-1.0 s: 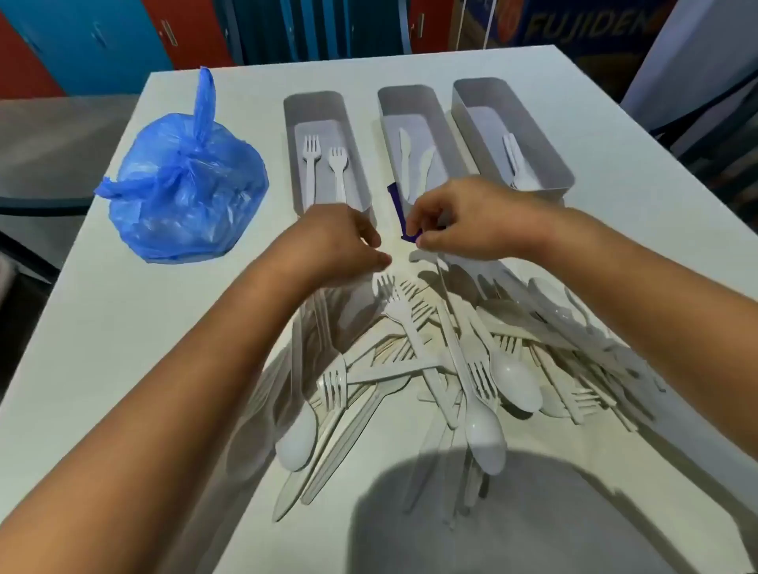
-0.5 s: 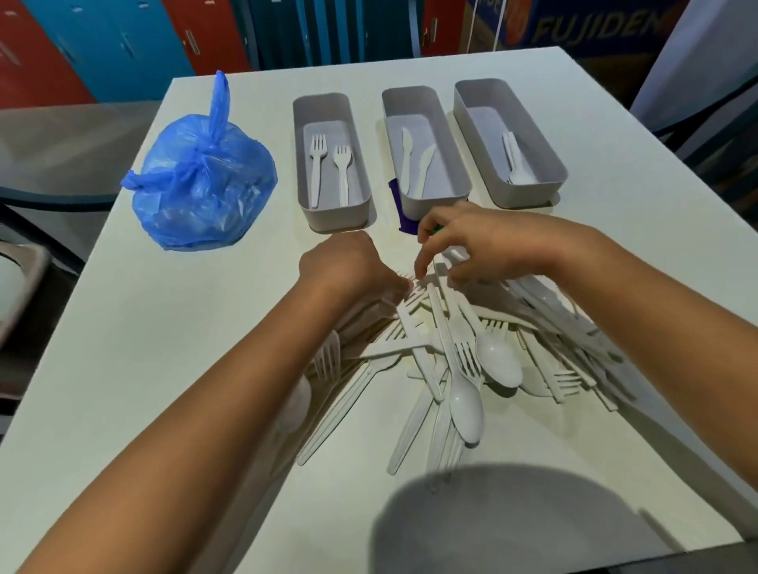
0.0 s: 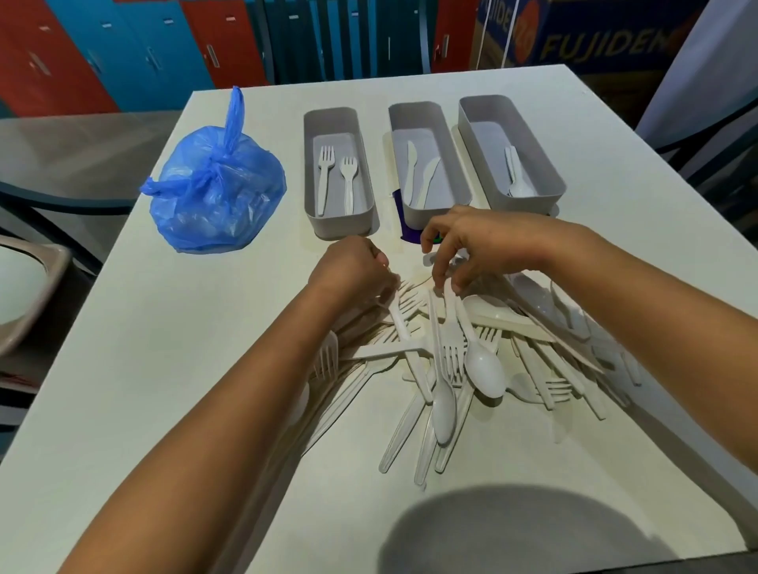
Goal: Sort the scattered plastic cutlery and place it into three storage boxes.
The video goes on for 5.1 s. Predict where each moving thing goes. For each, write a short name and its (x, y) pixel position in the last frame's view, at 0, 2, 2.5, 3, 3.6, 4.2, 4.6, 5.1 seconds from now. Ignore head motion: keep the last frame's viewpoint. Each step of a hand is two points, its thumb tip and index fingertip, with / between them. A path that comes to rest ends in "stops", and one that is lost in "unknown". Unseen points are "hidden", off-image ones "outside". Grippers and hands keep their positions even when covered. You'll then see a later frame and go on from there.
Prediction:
white plastic fork: (451, 329) (350, 172) (353, 181) (353, 181) (353, 181) (353, 181) hidden hidden
white plastic fork: (327, 347) (327, 347) (327, 347) (327, 347) (315, 329) (360, 297) (324, 144) (308, 171)
white plastic fork: hidden (365, 308) (365, 308) (365, 308) (365, 308) (369, 250) (383, 193) (353, 161)
right hand: (446, 293)/(427, 289) (359, 173)/(347, 165) (357, 152)/(349, 146) (367, 245)/(360, 251) (366, 301)/(355, 296) (406, 238)/(387, 250) (407, 203)/(396, 199) (365, 171)/(355, 161)

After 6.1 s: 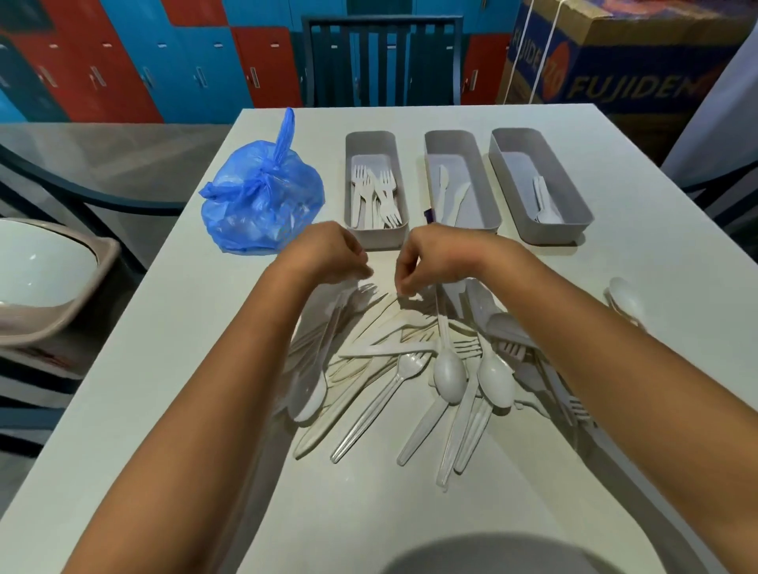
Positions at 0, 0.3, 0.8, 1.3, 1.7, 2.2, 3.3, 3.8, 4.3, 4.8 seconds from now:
white plastic fork: (345, 312) (349, 290) (358, 251) (358, 206) (310, 186) (350, 182) hidden hidden hidden hidden
white plastic fork: (393, 327) (396, 331) (400, 294) (389, 240) (413, 172) (393, 196) hidden hidden hidden hidden
cream plastic knife: (392, 303) (392, 303) (392, 303) (392, 303) (392, 303) (392, 303) (392, 303) (392, 303) (397, 294) (403, 267)
white plastic spoon: (445, 349) (445, 349) (445, 349) (445, 349) (445, 349) (445, 349) (445, 349) (445, 349) (436, 325) (444, 288)
left hand: (369, 271)/(364, 265) (372, 298)/(363, 280) (386, 234)/(380, 240) (359, 194)/(383, 168) (306, 176)/(320, 162) (336, 178)/(340, 155) (390, 181)/(393, 164) (399, 246)/(398, 242) (386, 287)/(383, 283) (377, 276)/(375, 272)
right hand: (397, 292)/(395, 295) (394, 329)/(392, 324) (406, 286)/(404, 290) (413, 229)/(393, 229) (433, 191)/(408, 156) (393, 196)/(383, 163) (406, 207)/(401, 209) (438, 313)/(421, 309) (435, 325)/(426, 318) (451, 281)/(444, 280)

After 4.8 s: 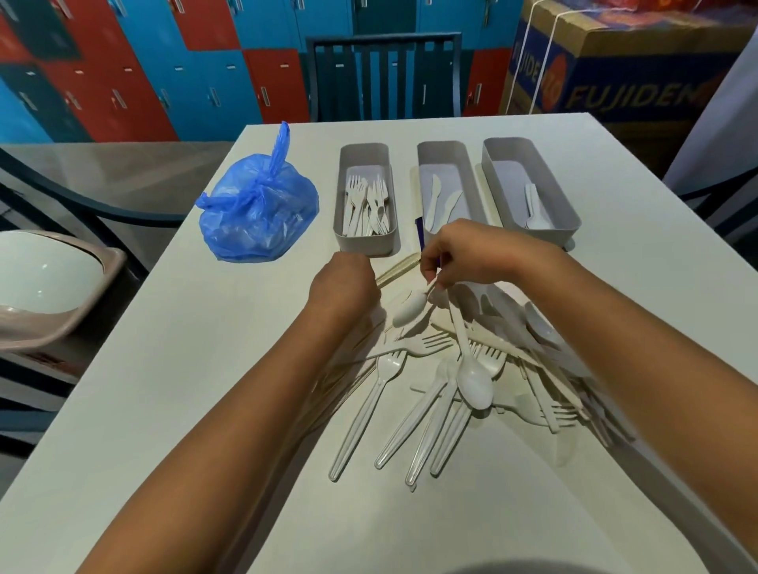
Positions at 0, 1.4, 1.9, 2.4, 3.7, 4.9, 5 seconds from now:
cream plastic knife: (391, 273) (444, 220) (459, 203) (459, 203) hidden hidden hidden
white plastic spoon: (426, 292) (520, 188) (522, 195) (524, 204) hidden hidden hidden
cream plastic knife: hidden (535, 362) (535, 362) (532, 348) (480, 186) (454, 198) (454, 198)
white plastic spoon: hidden (471, 326) (471, 326) (469, 317) (433, 220) (505, 188) (516, 193)
left hand: (365, 281)/(364, 278) (453, 181)/(458, 172) (471, 221)/(456, 221) (465, 303)/(445, 285) (426, 202)/(446, 190) (504, 193)/(506, 177) (513, 196)/(517, 176)
right hand: (435, 286)/(428, 284) (514, 172)/(533, 153) (491, 208)/(500, 213) (492, 304)/(516, 297) (495, 196)/(481, 183) (618, 208)/(621, 179) (602, 224)/(610, 195)

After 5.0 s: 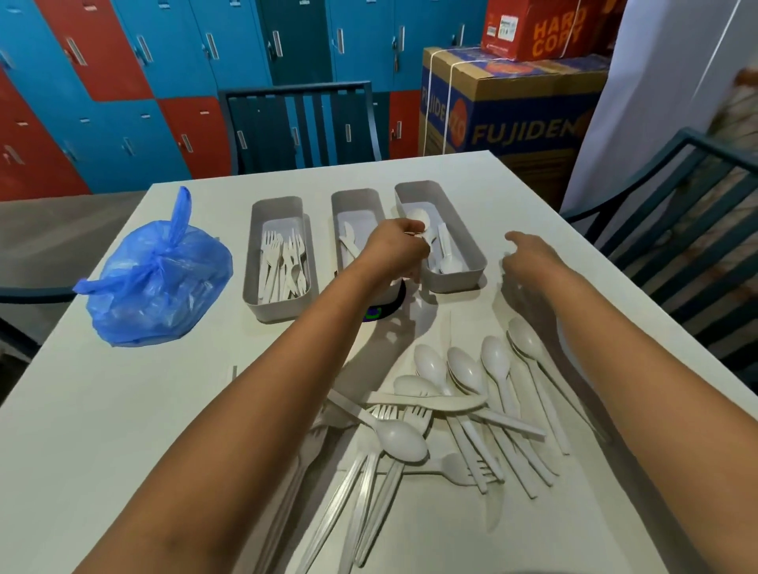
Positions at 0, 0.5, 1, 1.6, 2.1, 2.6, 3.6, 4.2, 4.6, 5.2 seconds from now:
white plastic spoon: (419, 246) (446, 247) hidden hidden hidden hidden hidden hidden hidden hidden
white plastic spoon: (487, 401) (487, 401) (487, 401) (486, 400) (472, 345) (459, 330) (394, 227) (439, 227) (451, 255) (448, 256)
white plastic spoon: (548, 369) (548, 369) (548, 369) (547, 368) (531, 345) (515, 323) (446, 248) hidden hidden hidden
left hand: (418, 249)/(421, 227) (457, 228)/(451, 215) (457, 271)/(459, 267) (462, 364)/(444, 351) (439, 284)/(448, 286) (415, 296)/(430, 283) (355, 218)/(357, 203) (417, 204)/(411, 207) (463, 237)/(447, 235) (447, 237)/(441, 238)
right hand: (507, 260)/(510, 232) (488, 271)/(499, 250) (495, 276)/(502, 254) (516, 349)/(535, 343) (510, 308)/(511, 304) (503, 295)/(484, 279) (452, 189)/(462, 175) (477, 253)/(481, 234) stops

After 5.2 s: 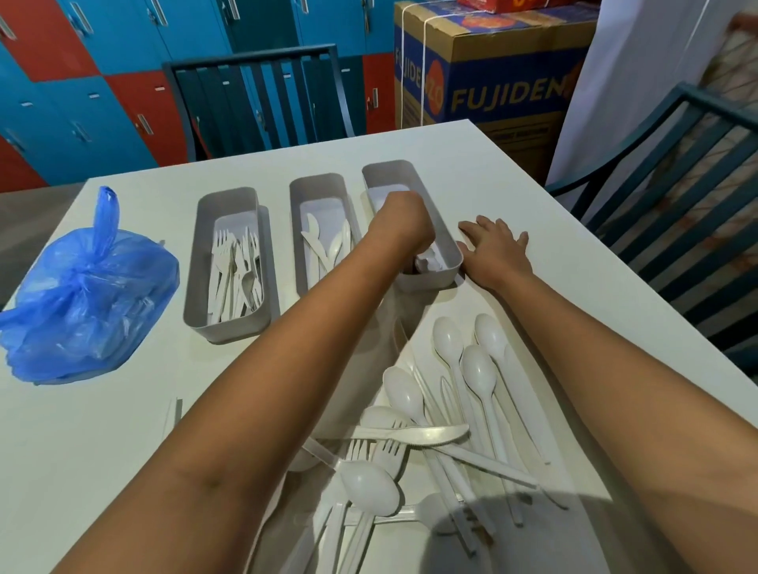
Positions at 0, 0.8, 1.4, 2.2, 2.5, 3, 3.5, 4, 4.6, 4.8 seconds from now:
white plastic spoon: (458, 379) (460, 379) (438, 314) (361, 290) (380, 256) (387, 252) (406, 237) hidden hidden hidden
white plastic spoon: (507, 379) (504, 370) (510, 328) (460, 246) (430, 218) (418, 235) hidden hidden hidden hidden
white plastic spoon: (490, 414) (490, 414) (490, 414) (490, 414) (490, 414) (490, 414) (490, 414) (490, 414) (480, 405) (468, 388)
cream plastic knife: (532, 499) (532, 499) (532, 499) (532, 499) (532, 499) (532, 499) (532, 499) (532, 499) (532, 499) (515, 407)
left hand: (421, 229)/(415, 229) (455, 336)/(429, 342) (411, 276)/(413, 272) (364, 241)/(377, 237) (391, 258)/(372, 227) (381, 249)/(374, 215) (419, 215)/(412, 195) (478, 324)/(464, 320) (476, 379)/(456, 359) (456, 360)/(449, 344)
right hand: (455, 238)/(463, 220) (481, 319)/(489, 319) (483, 278)/(473, 281) (453, 217)/(445, 198) (428, 192)/(424, 180) (453, 213)/(463, 188) (459, 251)/(464, 228) (471, 269)/(469, 252) (478, 356)/(502, 356) (485, 348)/(501, 345)

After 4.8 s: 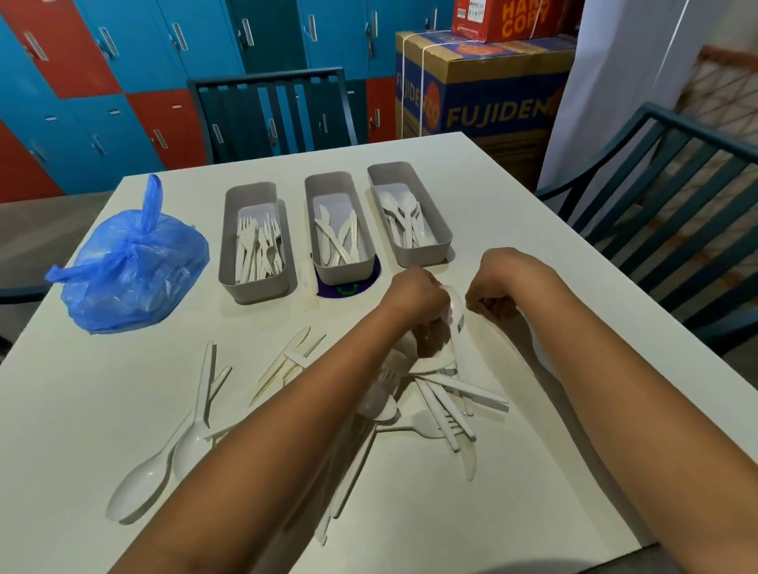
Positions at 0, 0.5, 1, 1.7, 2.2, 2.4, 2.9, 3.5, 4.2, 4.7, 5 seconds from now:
white plastic spoon: (456, 337) (421, 291) (354, 273) (330, 255) (392, 236) (413, 225) (406, 197) (416, 228) hidden hidden hidden
cream plastic knife: (488, 325) (495, 320) (377, 175) (347, 230) hidden hidden hidden hidden hidden hidden hidden
left hand: (447, 315)/(441, 305) (392, 263)/(402, 254) (330, 238)/(344, 234) (310, 232)/(314, 218) (380, 216)/(392, 218) (402, 213)/(410, 199) (401, 186)/(397, 164) (415, 206)/(419, 202) (262, 293)/(263, 287) (230, 377)/(202, 379) (221, 372)/(203, 370)
right hand: (472, 309)/(485, 306) (473, 263)/(478, 259) (421, 160)/(418, 157) (362, 208)/(365, 197) (470, 225)/(480, 215) (458, 245)/(475, 227) (458, 245)/(475, 225) (458, 245)/(476, 231) (306, 301)/(301, 304) (292, 369)/(303, 357) (297, 362)/(308, 350)

